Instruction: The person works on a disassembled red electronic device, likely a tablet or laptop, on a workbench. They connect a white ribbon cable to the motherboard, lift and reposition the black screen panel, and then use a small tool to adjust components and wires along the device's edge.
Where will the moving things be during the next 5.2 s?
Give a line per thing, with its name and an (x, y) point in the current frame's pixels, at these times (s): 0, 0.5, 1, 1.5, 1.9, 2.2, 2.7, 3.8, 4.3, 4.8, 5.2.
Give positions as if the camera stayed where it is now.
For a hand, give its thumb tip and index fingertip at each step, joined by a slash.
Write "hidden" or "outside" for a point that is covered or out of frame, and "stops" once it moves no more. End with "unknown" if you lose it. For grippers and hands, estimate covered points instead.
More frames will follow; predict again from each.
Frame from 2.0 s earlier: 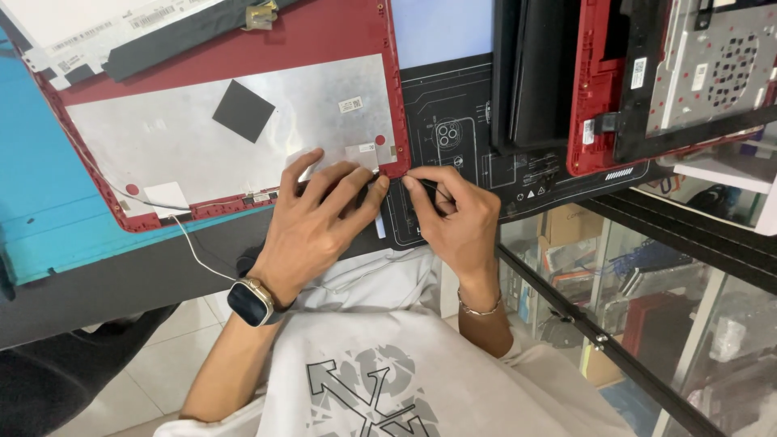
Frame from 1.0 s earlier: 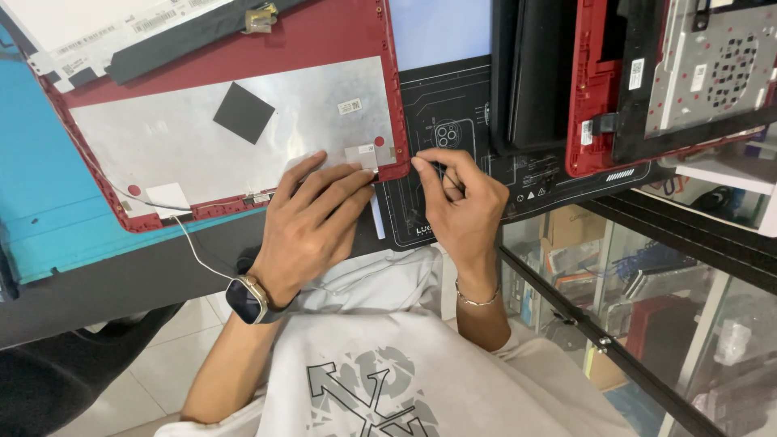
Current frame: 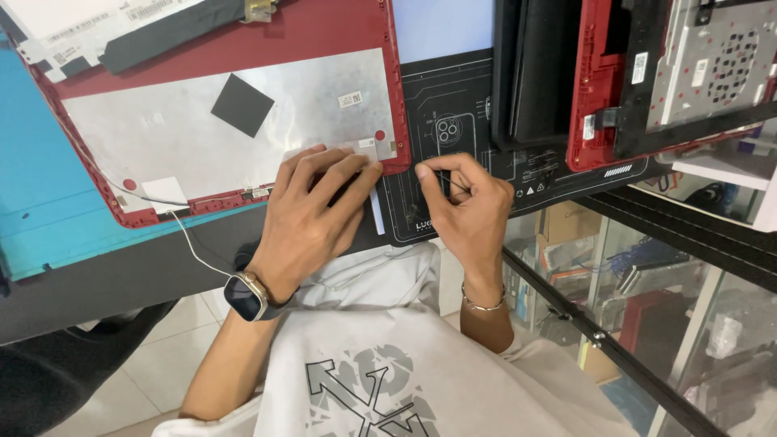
left hand: (361, 200)/(377, 165) (375, 198)/(393, 158) (368, 198)/(392, 158) (374, 210)/(395, 158) (377, 208)/(396, 155) (371, 204)/(388, 156) (381, 197)/(393, 148) (398, 210)/(398, 160) (398, 188)/(398, 160) (398, 206)/(393, 161) (408, 214)/(394, 157)
right hand: (422, 164)/(431, 165) (413, 184)/(419, 183) (411, 188)/(417, 185) (423, 162)/(431, 162) (421, 176)/(427, 174) (422, 175)/(428, 173) (422, 174)/(429, 173) (425, 172)/(432, 172) (422, 174)/(430, 171) (420, 152)/(430, 149) (417, 148)/(427, 142)

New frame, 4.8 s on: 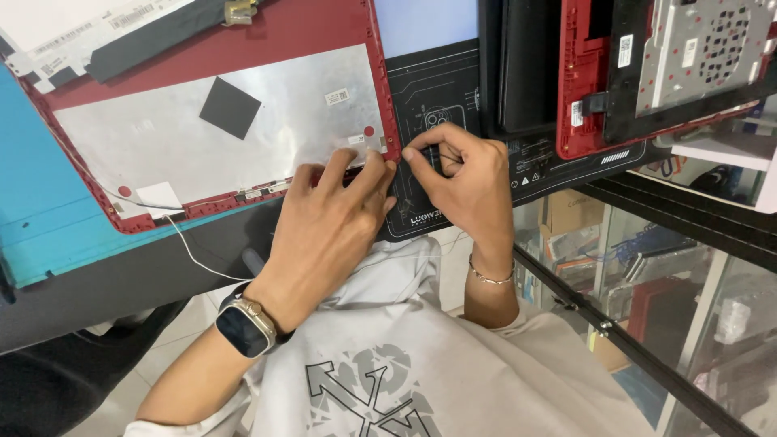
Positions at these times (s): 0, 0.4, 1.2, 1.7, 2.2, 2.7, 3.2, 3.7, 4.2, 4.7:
thin black antenna wire: (401, 157) (397, 155) (386, 146) (404, 144) (414, 149) (397, 130) (388, 126) (384, 125) (378, 125) (375, 126)
left hand: (389, 208)/(381, 163) (399, 215)/(381, 159) (395, 205)/(387, 153) (393, 206)/(387, 154) (391, 207)/(388, 157) (395, 199)/(389, 144) (393, 200)/(389, 145) (392, 185)/(384, 132) stops
right hand: (408, 153)/(418, 149) (405, 149)/(414, 143) (391, 139)/(394, 132) (412, 139)/(420, 135) (431, 142)/(440, 142) (408, 113)/(418, 111) (390, 108)/(398, 104) (386, 111)/(396, 101) (384, 108)/(385, 98) (377, 112)/(380, 104)

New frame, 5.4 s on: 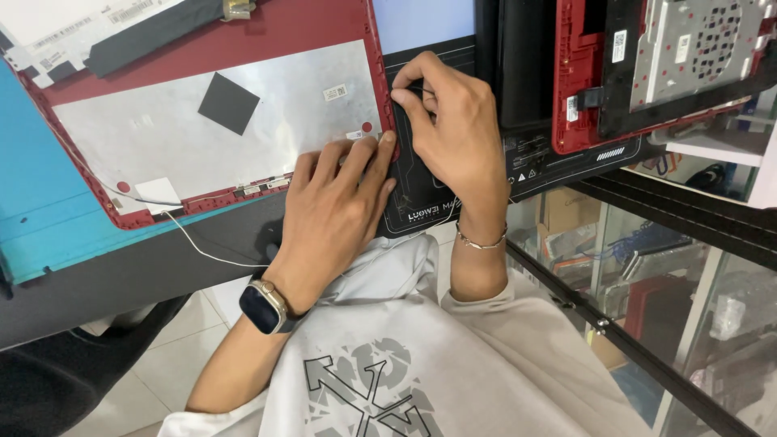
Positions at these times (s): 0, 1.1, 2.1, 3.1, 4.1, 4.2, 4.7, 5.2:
thin black antenna wire: (391, 107) (390, 109) (387, 105) (371, 88) (372, 80) (371, 81) (372, 81) (378, 80)
thin white antenna wire: (218, 260) (218, 260) (218, 260) (382, 246) (378, 245) (378, 246) (386, 239) (377, 234)
left hand: (390, 184)/(388, 132) (362, 189)/(370, 160) (377, 157)/(376, 105) (377, 158)/(376, 106) (378, 150)/(371, 94) stops
right hand: (394, 93)/(405, 83) (398, 89)/(411, 93) (400, 91)/(408, 94) (369, 63)/(387, 61) (370, 61)/(382, 57) (368, 62)/(382, 57) (363, 60)/(381, 55) (375, 57)/(396, 56)

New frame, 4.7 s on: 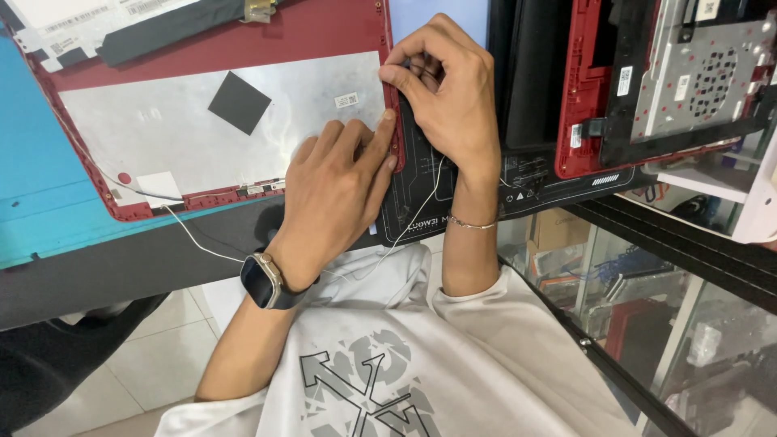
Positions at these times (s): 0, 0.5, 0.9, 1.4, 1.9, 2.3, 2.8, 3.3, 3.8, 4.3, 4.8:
thin black antenna wire: (386, 89) (392, 88) (392, 85) (393, 84) (390, 82) (385, 85) (382, 86) (388, 80) (394, 75) (397, 70) (400, 69)
left hand: (389, 162)/(392, 111) (387, 157)/(391, 105) (396, 155)/(393, 102) (407, 154)/(400, 95) (412, 152)/(392, 94) (409, 153)/(392, 95) (408, 155)/(391, 95) (408, 155)/(393, 93) (394, 170)/(392, 122) (384, 135)/(377, 130) (391, 102)/(390, 81)
right hand: (379, 67)/(398, 64) (391, 65)/(412, 66) (390, 63)/(412, 61) (390, 67)/(407, 63) (388, 66)/(395, 59) (379, 67)/(385, 58) (375, 68)/(382, 61) (384, 64)/(391, 57) (396, 58)/(413, 54) (402, 53)/(409, 51) (403, 50)/(419, 49)

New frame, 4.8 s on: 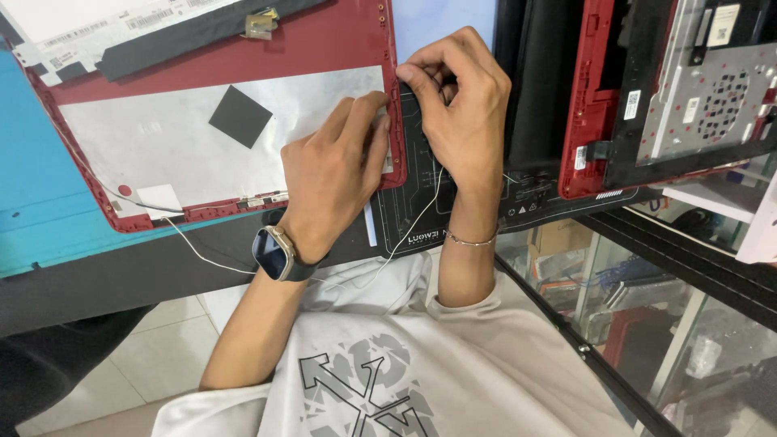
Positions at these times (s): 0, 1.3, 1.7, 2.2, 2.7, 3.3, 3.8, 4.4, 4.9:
thin black antenna wire: (396, 85) (390, 52) (389, 48) (390, 39) (394, 35) (395, 29) (391, 24) (389, 16) (392, 13)
thin white antenna wire: (391, 256) (377, 253) (376, 250) (376, 253) (375, 250) (377, 239) (380, 232) stops
left hand: (385, 119)/(385, 99) (389, 142)/(392, 78) (389, 139)/(395, 74) (391, 128)/(389, 66) (398, 121)/(390, 60) (397, 121)/(391, 60) stops
right hand: (399, 66)/(415, 66) (388, 18)/(406, 14) (381, 16)/(400, 8) (388, 1)/(411, 0) outside/(432, 22) outside outside/(426, 0) outside outside

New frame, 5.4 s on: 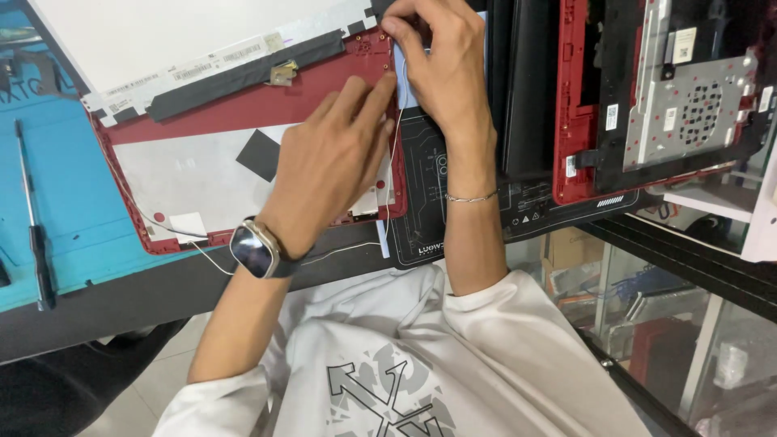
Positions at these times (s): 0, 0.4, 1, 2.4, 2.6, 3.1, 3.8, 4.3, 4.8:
thin black antenna wire: (391, 51) (394, 49) (391, 48) (391, 46) (388, 47) (388, 45) (390, 44) (391, 42) (418, 28)
thin white antenna wire: (385, 242) (392, 232) (385, 231) stops
left hand: (389, 125)/(390, 75) (380, 107)/(398, 74) (381, 96)/(390, 64) (387, 93)/(390, 56) (386, 93)/(389, 58) (366, 83)/(381, 36) (349, 29)/(369, 22) (348, 49)/(363, 38) (333, 60)/(352, 33)
right hand: (388, 16)/(396, 12) (386, 14)/(397, 8) (393, 24)/(396, 8) (391, 20)/(396, 5) (386, 20)/(392, 5) (384, 24)/(392, 6) (394, 16)/(407, 6) (401, 19)/(412, 7) (444, 1)/outside

